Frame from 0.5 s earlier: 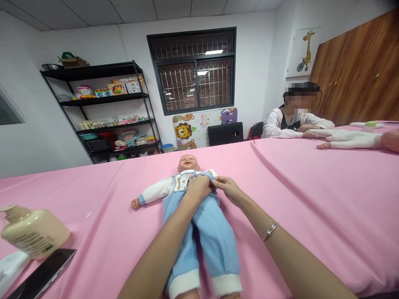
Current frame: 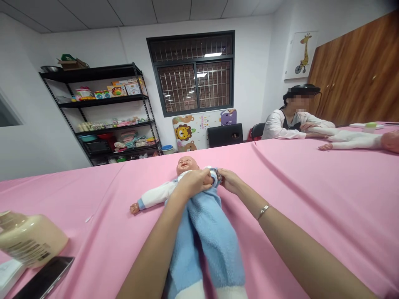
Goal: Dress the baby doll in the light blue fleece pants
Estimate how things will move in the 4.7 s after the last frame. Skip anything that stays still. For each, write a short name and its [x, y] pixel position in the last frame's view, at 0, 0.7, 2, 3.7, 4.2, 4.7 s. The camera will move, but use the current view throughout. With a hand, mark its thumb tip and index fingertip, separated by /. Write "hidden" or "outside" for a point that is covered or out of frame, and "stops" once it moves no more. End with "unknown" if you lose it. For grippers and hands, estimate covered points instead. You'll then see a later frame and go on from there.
left hand: [210, 185]/[209, 179] [198, 160]/[191, 147] [174, 195]/[175, 200] [176, 190]/[183, 190] [176, 189]/[183, 189] [175, 191]/[178, 193]
right hand: [214, 170]/[214, 174] [208, 184]/[208, 175] [217, 180]/[222, 187] unknown

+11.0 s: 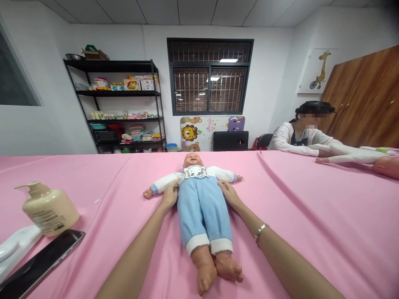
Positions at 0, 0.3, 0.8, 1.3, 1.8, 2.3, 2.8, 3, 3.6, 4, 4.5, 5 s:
baby doll in a white top: [198, 189] [197, 189] [199, 189] [195, 189] [196, 188] [196, 189] [196, 194] [196, 198] [197, 200] [195, 198] stops
light blue fleece pants: [201, 205] [200, 206] [201, 205] [191, 203] [197, 204] [198, 204] [197, 213] [197, 218] [199, 220] [196, 219] stops
right hand: [219, 182]/[216, 183] [216, 186]/[215, 177] [209, 197]/[205, 186] [193, 209]/[196, 199] [170, 250]/[174, 246] [206, 193]/[206, 183] [214, 187]/[215, 198] [220, 185]/[219, 186] [219, 193]/[223, 188] stops

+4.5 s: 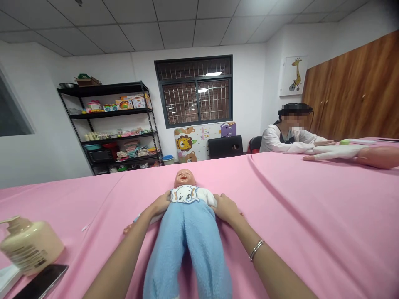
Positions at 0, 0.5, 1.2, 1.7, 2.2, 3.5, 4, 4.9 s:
left hand: [179, 201]/[180, 195] [174, 199]/[174, 198] [144, 233]/[139, 221] [140, 236]/[138, 228] stops
right hand: [209, 205]/[214, 199] [209, 205]/[214, 199] [215, 209]/[220, 201] [225, 212]/[231, 201] [225, 212]/[232, 204] [224, 211]/[232, 207] stops

